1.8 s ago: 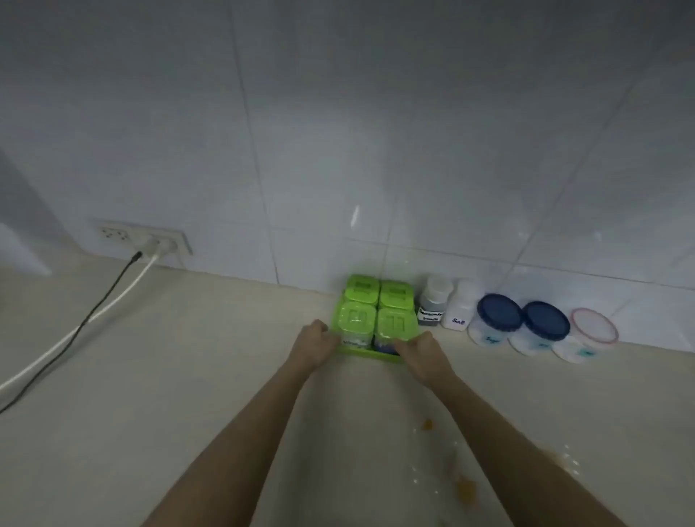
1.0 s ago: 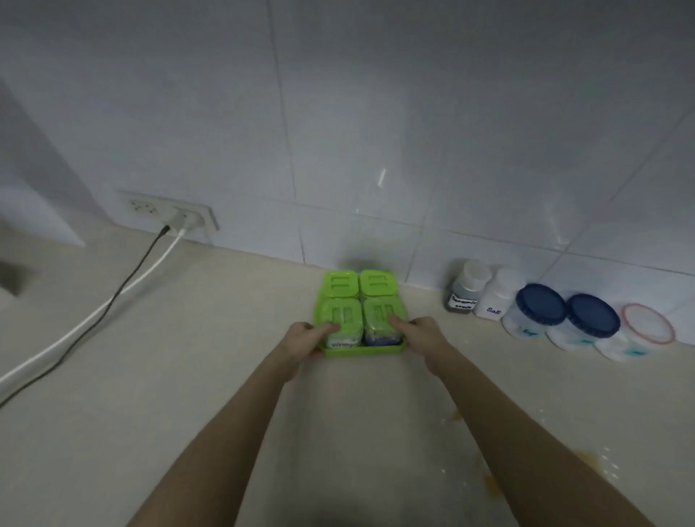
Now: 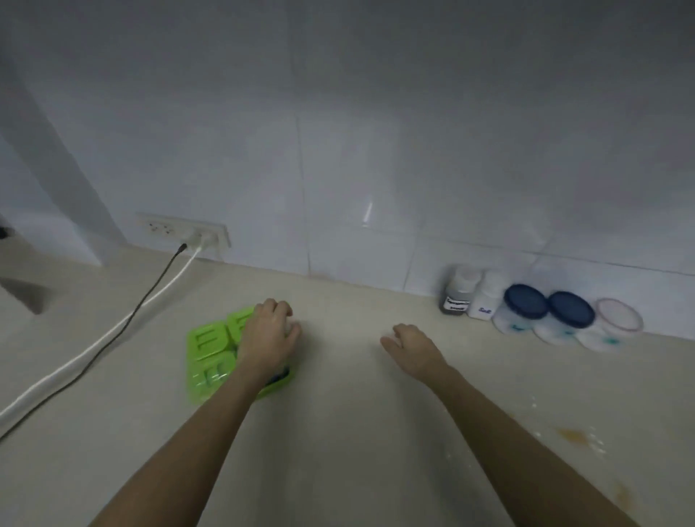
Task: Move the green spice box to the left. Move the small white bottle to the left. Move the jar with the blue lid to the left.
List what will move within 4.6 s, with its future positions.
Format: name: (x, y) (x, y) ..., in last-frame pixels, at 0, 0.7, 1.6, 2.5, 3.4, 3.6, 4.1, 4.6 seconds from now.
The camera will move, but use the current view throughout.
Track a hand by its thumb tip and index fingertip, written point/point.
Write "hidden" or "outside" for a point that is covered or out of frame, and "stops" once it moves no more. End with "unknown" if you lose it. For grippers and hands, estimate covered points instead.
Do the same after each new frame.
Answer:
small bottle with dark label: (459, 291) (470, 294) (394, 313) (299, 309) (293, 302) stops
small white salt bottle: (488, 296) (494, 296) (439, 305) (322, 298) (326, 292) stops
jar with blue lid: (521, 309) (521, 309) (521, 309) (521, 309) (521, 309) (522, 310) (491, 316) (346, 331)
jar with blue lid: (565, 317) (565, 317) (565, 317) (565, 317) (565, 317) (565, 314) (544, 326) (403, 330)
left hand: (292, 326)/(285, 318) (483, 305)/(473, 269) (406, 307)/(392, 284) (303, 306)/(290, 284) (521, 318)/(512, 291) (550, 317)/(537, 284) (523, 324)/(505, 296) (367, 336)/(348, 305)
right hand: (385, 337)/(396, 332) (517, 298)/(512, 271) (446, 302)/(441, 276) (329, 300)/(321, 268) (563, 320)/(573, 293) (568, 331)/(574, 295) (554, 340)/(552, 304) (405, 349)/(402, 306)

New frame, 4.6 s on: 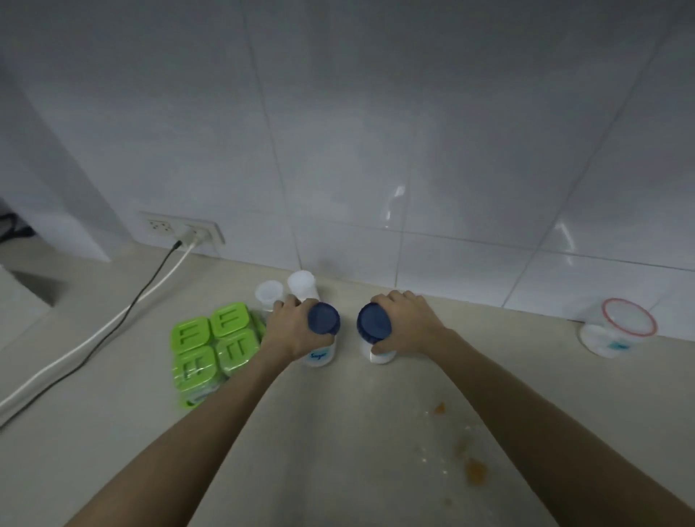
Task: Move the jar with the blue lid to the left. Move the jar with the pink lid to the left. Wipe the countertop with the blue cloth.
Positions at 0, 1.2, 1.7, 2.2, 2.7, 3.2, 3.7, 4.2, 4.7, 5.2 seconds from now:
jar with blue lid: (321, 330) (286, 331) stops
jar with blue lid: (376, 330) (331, 323) stops
jar with pink lid: (619, 327) (619, 327) (619, 327) (605, 329) (427, 355) (315, 367) stops
left hand: (333, 337)/(318, 305) (344, 379)/(346, 370) (552, 376)/(549, 345) (554, 374)/(542, 348) (378, 403)/(375, 383) (285, 449)/(283, 425) (340, 518)/(345, 489) outside outside outside
right hand: (372, 351)/(374, 306) (438, 350)/(456, 326) (620, 358)/(633, 327) (597, 347)/(616, 308) (421, 384)/(430, 333) (303, 397)/(318, 347) (399, 501)/(411, 453) outside outside outside

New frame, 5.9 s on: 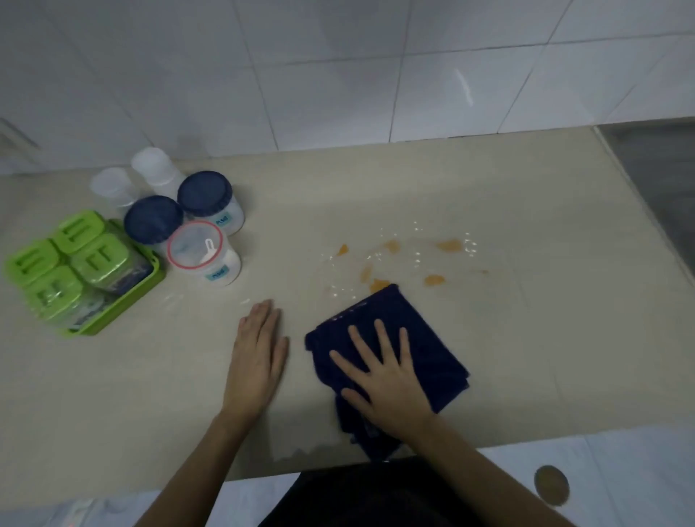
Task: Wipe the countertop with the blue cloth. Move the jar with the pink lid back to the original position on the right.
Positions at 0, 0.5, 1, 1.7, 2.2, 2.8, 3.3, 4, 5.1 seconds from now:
dark blue cloth: (384, 365) (403, 323) (414, 289) (415, 258) (474, 271) (464, 231) (482, 283) (654, 345) (560, 293)
left hand: (285, 338)/(278, 312) (270, 334)/(262, 306) (285, 302)/(279, 275) (285, 298)/(274, 270) (357, 303)/(341, 274) (360, 301)/(343, 273) (382, 304)/(363, 277) (460, 327)/(440, 297) (238, 336)/(234, 322)
right hand: (343, 387)/(339, 348) (360, 326)/(361, 295) (385, 281)/(386, 256) (380, 256)/(380, 236) (440, 268)/(445, 242) (438, 237)/(434, 210) (452, 298)/(446, 272) (602, 337)/(595, 311) (295, 313)/(268, 283)

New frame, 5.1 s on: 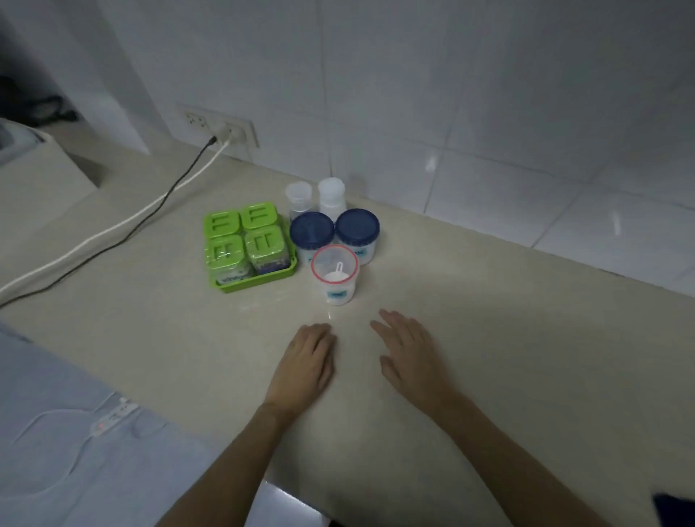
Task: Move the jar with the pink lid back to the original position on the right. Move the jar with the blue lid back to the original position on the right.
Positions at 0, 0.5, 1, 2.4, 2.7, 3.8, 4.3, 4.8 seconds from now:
jar with blue lid: (312, 236) (312, 236) (312, 236) (312, 236) (312, 236) (396, 254) (518, 260) (530, 240)
jar with blue lid: (357, 234) (357, 234) (357, 234) (357, 234) (357, 234) (463, 257) (563, 266) (568, 259)
jar with pink lid: (336, 273) (334, 264) (461, 288) (634, 271) stops
left hand: (327, 355)/(327, 341) (316, 342)/(314, 330) (396, 335)/(396, 316) (479, 322)/(471, 300) (346, 270)/(344, 247) (398, 269)/(393, 239) (526, 279)/(521, 251) (534, 256)/(535, 228)
right hand: (385, 363)/(375, 324) (322, 288)/(330, 260) (450, 306)/(464, 277) (573, 323)/(584, 294) (447, 283)/(451, 252) (454, 267)/(470, 240) (573, 285)/(585, 262) (579, 276)/(593, 252)

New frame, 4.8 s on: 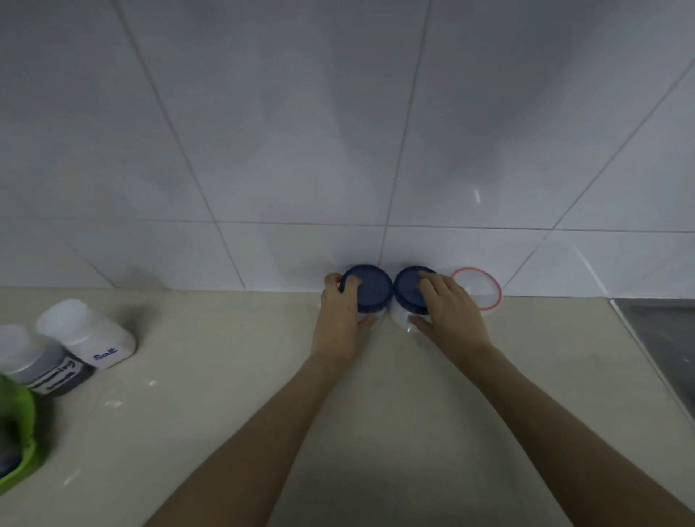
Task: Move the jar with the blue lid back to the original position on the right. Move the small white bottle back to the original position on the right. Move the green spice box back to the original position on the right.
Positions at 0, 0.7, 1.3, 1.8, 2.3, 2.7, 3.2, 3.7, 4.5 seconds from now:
green spice box: (13, 435) (13, 435) (13, 435) (13, 435) (13, 435) (13, 435) (14, 417) (55, 404) (237, 310)
small bottle with dark label: (38, 362) (38, 362) (50, 358) (243, 308) (288, 291) stops
small white salt bottle: (88, 334) (88, 334) (88, 343) (291, 278) (319, 286) stops
jar with blue lid: (413, 296) (429, 293) stops
left hand: (370, 316)/(361, 282) (69, 383)/(59, 367) (29, 357)/(21, 318) (231, 303)/(236, 268) (274, 284)/(274, 245) (134, 331)/(132, 302) outside outside (166, 335)/(164, 345)
right hand: (419, 325)/(424, 294) (194, 397)/(197, 361) (74, 347)/(44, 322) (276, 281)/(279, 244) (312, 286)/(316, 256) (287, 321)/(284, 305) outside/(52, 432) (17, 433)/(49, 451) (232, 334)/(242, 355)

